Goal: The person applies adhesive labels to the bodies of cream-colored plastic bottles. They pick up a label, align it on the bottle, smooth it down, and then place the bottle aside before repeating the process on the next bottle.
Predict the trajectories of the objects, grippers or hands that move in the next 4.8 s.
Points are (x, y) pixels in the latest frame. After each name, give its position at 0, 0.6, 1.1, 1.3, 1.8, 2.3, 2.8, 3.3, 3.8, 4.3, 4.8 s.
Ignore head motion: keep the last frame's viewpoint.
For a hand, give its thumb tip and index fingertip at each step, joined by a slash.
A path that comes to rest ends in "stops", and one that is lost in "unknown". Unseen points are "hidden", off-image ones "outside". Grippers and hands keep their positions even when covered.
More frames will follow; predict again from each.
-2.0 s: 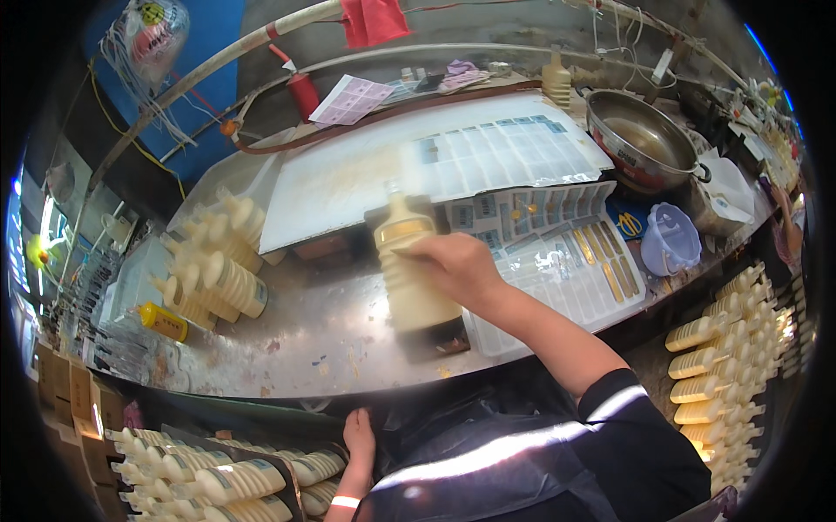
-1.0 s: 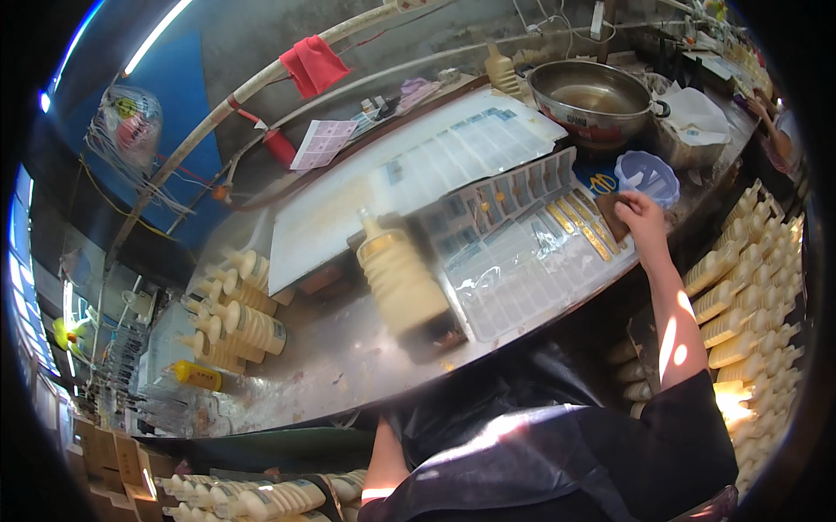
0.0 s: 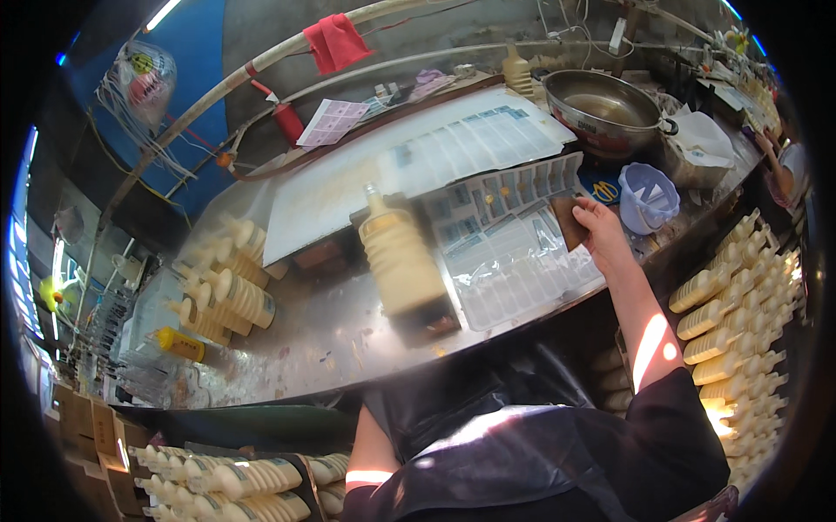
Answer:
brown scraper card: (568, 221) (429, 238) (379, 219) (360, 212) (439, 241) (438, 254) (435, 223) (400, 196) (407, 197) (394, 193) (384, 192)
left hand: (355, 350)/(365, 351) (372, 359)/(379, 362) (374, 396)/(379, 404) (349, 326)/(358, 323) (355, 225)/(388, 228) (364, 227)/(389, 230) (343, 229)/(384, 230) (366, 236)/(383, 236) (366, 243)/(385, 240) (409, 258)/(396, 246) (417, 254)/(379, 236)
right hand: (573, 211)/(572, 201) (436, 242)/(429, 225) (380, 273)/(368, 266) (386, 216)/(377, 202) (421, 209)/(417, 211) (398, 219)/(405, 218) (429, 189)/(418, 203) (404, 201)/(406, 181) (413, 201)/(417, 180) (400, 196)/(400, 175) (391, 199)/(385, 175)

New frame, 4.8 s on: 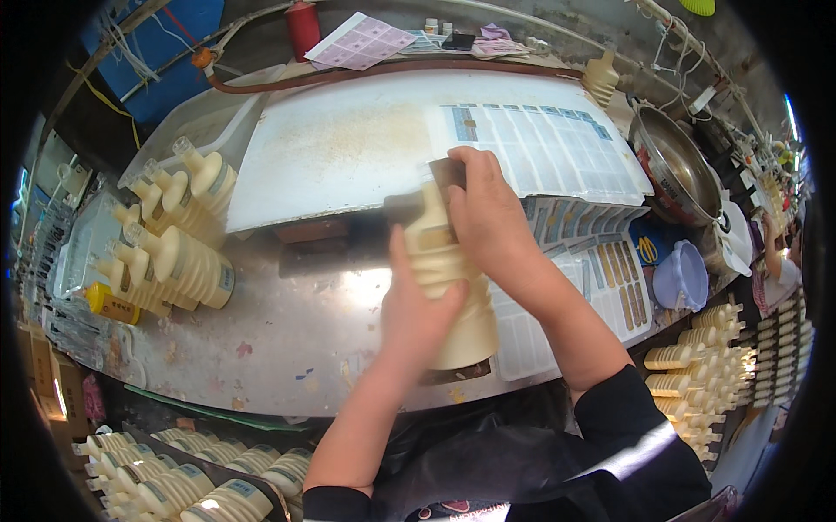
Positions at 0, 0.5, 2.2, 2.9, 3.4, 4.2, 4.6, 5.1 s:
cream ribbed bottle: (448, 281) (449, 282) (456, 280) (450, 263) (447, 285) stops
brown scraper card: (447, 179) (486, 185) (481, 194) (486, 211) (491, 225) (517, 338) (532, 341) (562, 312)
left hand: (472, 284)/(412, 232) (453, 299)/(398, 230) (461, 304)/(402, 234) (446, 315)/(409, 269) (437, 303)/(394, 247) (458, 337)/(392, 289) (443, 345)/(393, 289) (427, 342)/(388, 300)
right hand: (455, 193)/(456, 154) (490, 197)/(499, 165) (484, 207)/(493, 173) (383, 294)/(379, 285) (498, 236)/(499, 219) (519, 299)/(513, 283) (527, 301)/(531, 288) (566, 269)/(570, 250)

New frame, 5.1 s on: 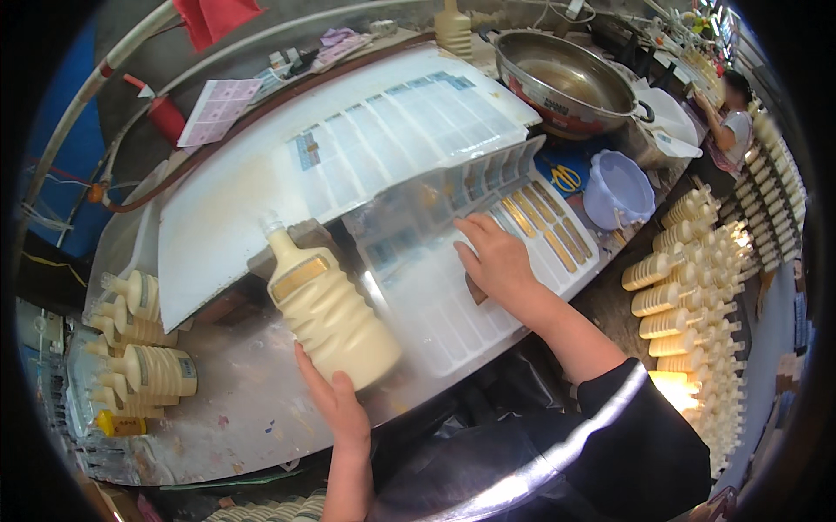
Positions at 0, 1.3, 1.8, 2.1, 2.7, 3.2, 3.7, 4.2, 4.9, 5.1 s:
brown scraper card: (475, 288) (402, 243) (415, 290) (423, 320) (440, 379) (441, 374) (435, 382) (440, 380) (449, 360) (447, 357)
blue label with gold emblem: (307, 150) (343, 195) (343, 370) (356, 359) (361, 357) (361, 357) (357, 359) (359, 357) (367, 351) (368, 350)
left hand: (338, 371)/(299, 343) (370, 375)/(313, 347) (351, 370)/(316, 341) (341, 360)/(317, 341) (344, 362)/(320, 345) (332, 365)/(316, 345) (335, 366)/(317, 345) (331, 372)/(318, 344) (378, 374)/(321, 352) (379, 372)/(320, 355)
right hand: (462, 244)/(460, 223) (374, 210)/(363, 204) (399, 370)/(383, 368) (420, 353)/(399, 351) (380, 348)/(381, 319) (381, 340)/(376, 315) (378, 348)/(378, 317) (386, 335)/(376, 311) (401, 316)/(384, 310) (401, 316)/(385, 308)

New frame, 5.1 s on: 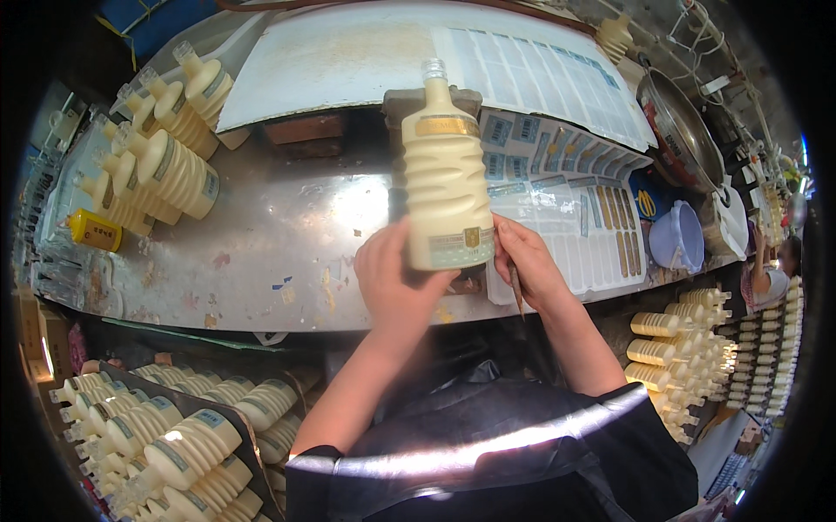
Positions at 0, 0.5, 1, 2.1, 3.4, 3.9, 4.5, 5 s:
brown scraper card: (516, 287) (517, 307) (504, 303) (432, 277) (517, 221) (497, 234) (467, 253) (492, 238)
blue label with gold emblem: (462, 239) (435, 243) (440, 243) (450, 240) (471, 237) (488, 232) (483, 233) (472, 234)
left hand: (448, 270)/(408, 221) (424, 270)/(389, 222) (412, 255)/(391, 220) (400, 239)/(400, 215) (452, 272)/(418, 215) (463, 267)/(436, 215) (456, 265)/(429, 215) (447, 272)/(419, 216)
right hand: (499, 226)/(476, 214) (494, 243)/(476, 215) (483, 239)/(470, 213) (472, 274)/(470, 257) (512, 241)/(507, 217) (484, 291)/(481, 272) (483, 287)/(478, 261) (499, 249)/(505, 229)

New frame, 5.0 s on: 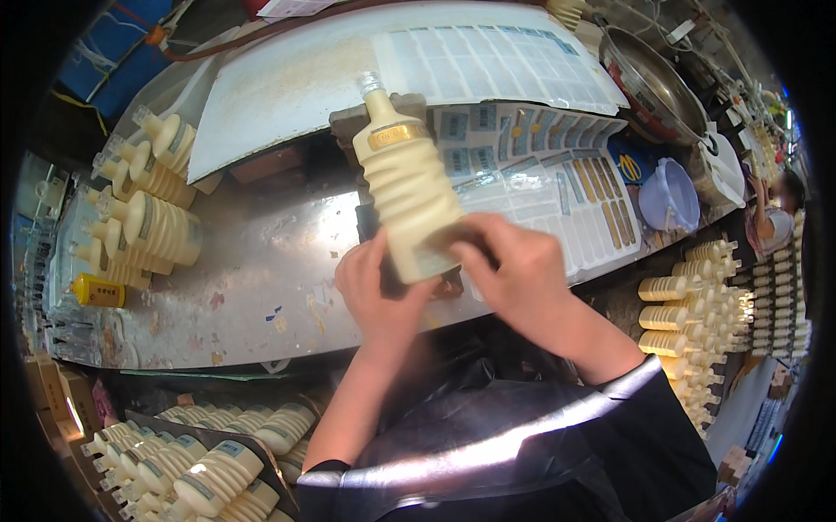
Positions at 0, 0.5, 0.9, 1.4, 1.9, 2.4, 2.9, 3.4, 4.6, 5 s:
brown scraper card: (453, 241) (449, 259) (472, 262) (471, 259) (455, 212) (430, 245) (455, 252) (470, 257) (527, 323) (535, 298)
blue label with gold emblem: (441, 238) (413, 251) (420, 251) (416, 252) (412, 248) (405, 250) (433, 243) (417, 253) hidden hidden
narrow blue strip label: hidden hidden hidden hidden hidden hidden hidden hidden (502, 231) (508, 259)
left hand: (425, 279)/(383, 231) (381, 247)/(359, 226) (389, 248)/(359, 225) (389, 249)/(358, 223) (377, 257)/(363, 228) (377, 255)/(368, 231) (362, 256)/(371, 234) (407, 268)/(361, 231) (420, 278)/(406, 236) (406, 272)/(392, 231)
right hand: (463, 251)/(464, 230) (459, 253)/(465, 226) (478, 245)/(483, 228) (478, 241)/(479, 226) (464, 204)/(462, 182) (452, 290)/(438, 273) (411, 312)/(394, 299) (476, 239)/(476, 232) (524, 276)/(520, 249) (525, 311)/(524, 281)

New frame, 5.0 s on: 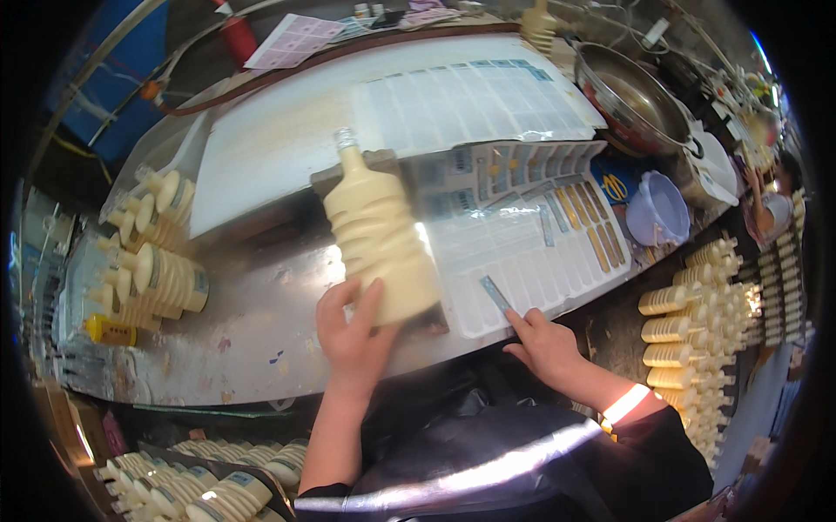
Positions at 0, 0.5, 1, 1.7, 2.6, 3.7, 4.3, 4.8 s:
cream ribbed bottle: (379, 241) (380, 242) (384, 248) (385, 249) (386, 248) (397, 243) (386, 246) (385, 249)
brown scraper card: (521, 331) (525, 292) (445, 222) (455, 236) (439, 237) (468, 256) (452, 251) (437, 246)
narrow blue strip label: (495, 295) (476, 270) (367, 202) (372, 204) (375, 202) (387, 199) (371, 203) (367, 207)
left hand: (394, 316)/(376, 281) (378, 273)/(334, 236) (333, 210)/(336, 197) (336, 207)/(336, 198) (341, 206)/(342, 197) (383, 254)/(353, 230) (325, 216)/(335, 209) (329, 214)/(333, 213)
right hand: (515, 343)/(512, 315) (480, 256)/(482, 267) (421, 195)/(395, 196) (419, 189)/(406, 176) (396, 185)/(397, 190) (428, 204)/(416, 215) (417, 206)/(401, 190) (392, 191)/(396, 195)

